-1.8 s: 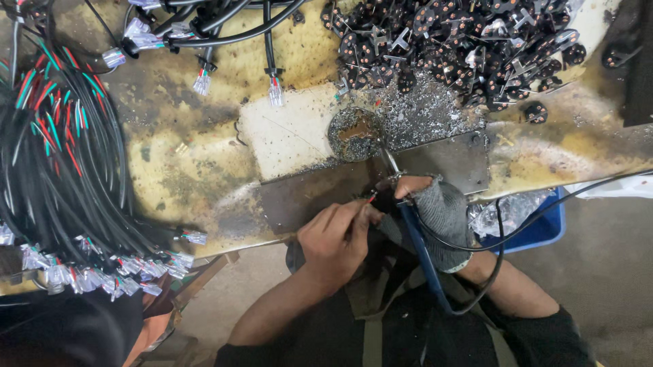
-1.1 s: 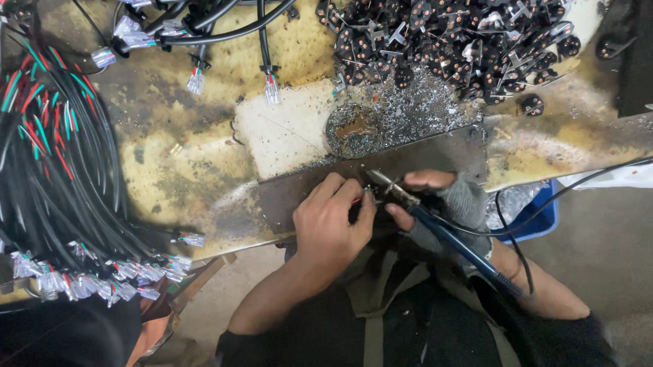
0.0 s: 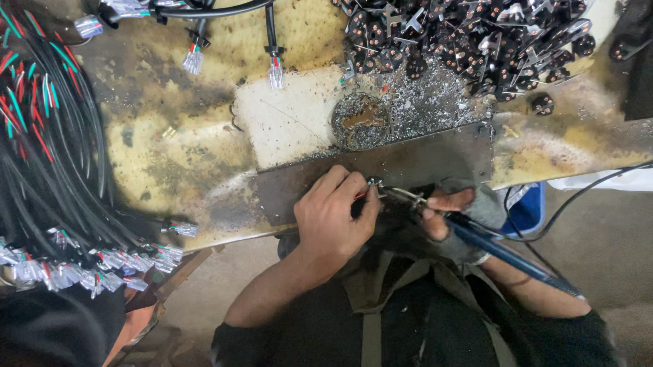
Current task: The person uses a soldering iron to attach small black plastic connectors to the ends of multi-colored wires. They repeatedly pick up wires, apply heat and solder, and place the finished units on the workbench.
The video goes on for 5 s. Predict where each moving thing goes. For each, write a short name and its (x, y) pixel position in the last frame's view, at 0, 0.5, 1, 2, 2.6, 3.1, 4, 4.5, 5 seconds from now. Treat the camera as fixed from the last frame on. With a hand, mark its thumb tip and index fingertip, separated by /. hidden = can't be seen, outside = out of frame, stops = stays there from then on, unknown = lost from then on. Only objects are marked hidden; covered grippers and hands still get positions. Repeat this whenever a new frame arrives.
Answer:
blue-handled soldering iron: (471, 236) (455, 253) (455, 250) (487, 156) (414, 212) (461, 200) (435, 200) (439, 200) (438, 217)
small round black connector with metal tab: hidden hidden hidden (457, 95) (442, 144) (429, 151) (407, 162) (391, 167) (379, 167)
left hand: (372, 190)/(362, 191) (373, 190)/(362, 189) (371, 190)/(360, 189) (373, 187)/(360, 191) (369, 188)/(357, 187) (377, 184)/(366, 187) (369, 190)/(343, 172) (123, 155)/(55, 163) (91, 178)/(81, 186)
right hand: (428, 205)/(430, 221) (415, 219)/(421, 225) (415, 211)/(420, 228) (454, 124)/(451, 117) (412, 191)/(392, 164) (403, 176)/(439, 145) (395, 174)/(427, 161) (395, 179)/(427, 160) (407, 188)/(421, 171)

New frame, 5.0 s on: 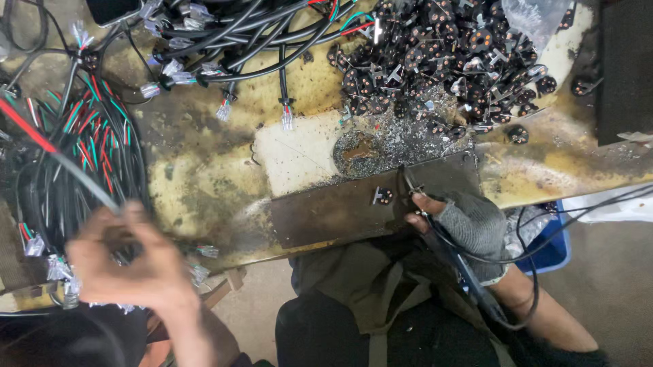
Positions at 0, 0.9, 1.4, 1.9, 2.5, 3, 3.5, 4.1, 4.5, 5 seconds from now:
blue-handled soldering iron: (445, 245) (460, 221) (445, 235) (452, 231) (424, 242) (474, 255) (464, 283) (477, 276) (472, 278) (486, 263)
black cable with red, green and white wires: (87, 181) (388, 221) (362, 211) (357, 232) (340, 196) (360, 224) (366, 223) stops
small round black connector with metal tab: (384, 196) (384, 196) (384, 196) (384, 196) (382, 204) stops
left hand: (137, 206)/(128, 213) (381, 229)/(380, 214) (364, 210)/(362, 209) (376, 224)/(371, 216) (353, 191)/(344, 192) (377, 216)/(369, 214) (381, 217)/(371, 217) stops
right hand: (414, 218)/(425, 200) (399, 213)/(429, 183) (387, 219)/(418, 200) (390, 215)/(423, 189) (412, 209)/(401, 219) (427, 231)/(444, 219) (434, 233)/(432, 238) (436, 235)/(433, 246) (436, 239)/(443, 246) (437, 234)/(443, 240)

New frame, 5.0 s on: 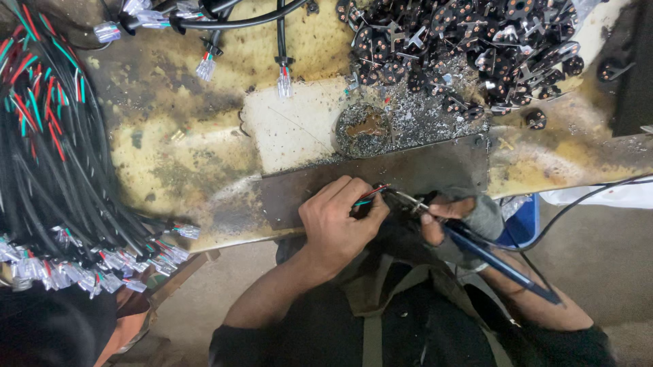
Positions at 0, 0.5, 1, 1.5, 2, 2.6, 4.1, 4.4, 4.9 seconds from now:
blue-handled soldering iron: (469, 243) (436, 244) (453, 225) (439, 227) (435, 217) (433, 218) (414, 230) (438, 258) (443, 261)
black cable with red, green and white wires: (363, 201) (363, 200) (365, 200) (365, 201) (373, 190) (318, 170) (344, 201) (350, 203) (353, 204)
small round black connector with metal tab: (387, 194) (387, 194) (387, 194) (379, 190) (368, 184) (355, 178) (371, 192) stops
left hand: (378, 195)/(367, 197) (379, 193)/(368, 197) (381, 196)/(366, 196) (380, 200)/(362, 196) (373, 194)/(369, 186) (334, 154)/(324, 161) (358, 199)/(350, 193) (365, 198)/(353, 201) (370, 199)/(355, 201)
right hand: (424, 213)/(430, 219) (409, 230)/(399, 213) (403, 199)/(420, 192) (391, 224)/(420, 197) (387, 187)/(416, 176) (391, 199)/(417, 177) (378, 209)/(394, 172) (399, 224)/(405, 224) (404, 227)/(409, 227)

